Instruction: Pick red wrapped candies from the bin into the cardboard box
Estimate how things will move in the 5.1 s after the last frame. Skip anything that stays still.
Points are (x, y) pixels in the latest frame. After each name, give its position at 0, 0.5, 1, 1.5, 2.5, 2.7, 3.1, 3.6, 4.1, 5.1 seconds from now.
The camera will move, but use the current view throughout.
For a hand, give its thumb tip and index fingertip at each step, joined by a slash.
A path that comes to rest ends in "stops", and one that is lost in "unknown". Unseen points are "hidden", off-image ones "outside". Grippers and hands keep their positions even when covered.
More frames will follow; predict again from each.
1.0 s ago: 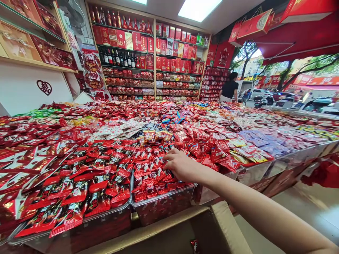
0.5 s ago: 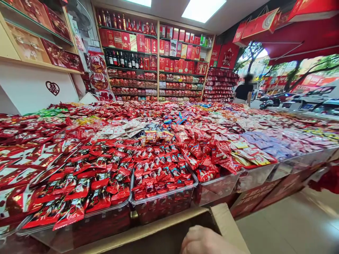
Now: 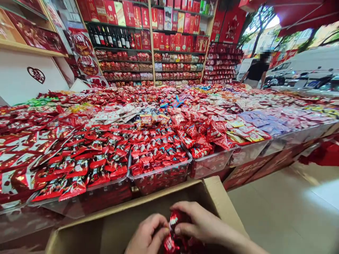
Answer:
red wrapped candy: (174, 220) (171, 210) (171, 220) (172, 214) hidden hidden (178, 213) (170, 180) (162, 151) (162, 152)
right hand: (178, 232)/(172, 214) (173, 212)/(173, 216) (177, 213)/(177, 227) (177, 215)/(179, 221) (188, 194)/(187, 196) (189, 194)/(188, 196) (180, 210)/(180, 213) (185, 232)/(179, 219) (169, 151)/(166, 151) (170, 153)/(170, 155)

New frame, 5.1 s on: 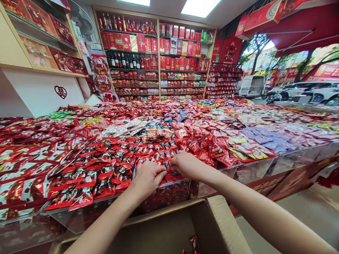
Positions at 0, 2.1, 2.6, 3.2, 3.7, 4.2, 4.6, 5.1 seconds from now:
red wrapped candy: hidden hidden (160, 237) (160, 228) (140, 159) (139, 167) hidden hidden

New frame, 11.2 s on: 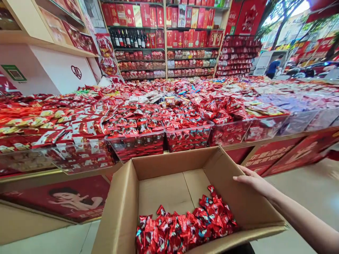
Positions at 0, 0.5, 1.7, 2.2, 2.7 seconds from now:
open cardboard box: (180, 205) (183, 209) hidden (189, 181) (189, 181)
right hand: (235, 176)/(229, 164) (239, 183)/(225, 163) (235, 176)/(222, 160) (193, 203)/(187, 196) (187, 162)/(186, 163)

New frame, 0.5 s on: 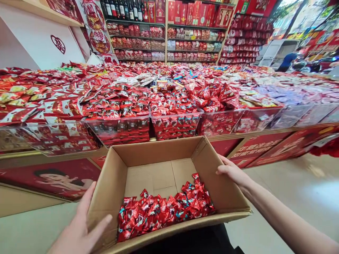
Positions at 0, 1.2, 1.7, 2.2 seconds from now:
open cardboard box: (162, 194) hidden (170, 169) (170, 169)
right hand: (219, 172)/(210, 154) (216, 166)/(206, 150) (176, 189)/(171, 183) (166, 150)/(167, 151)

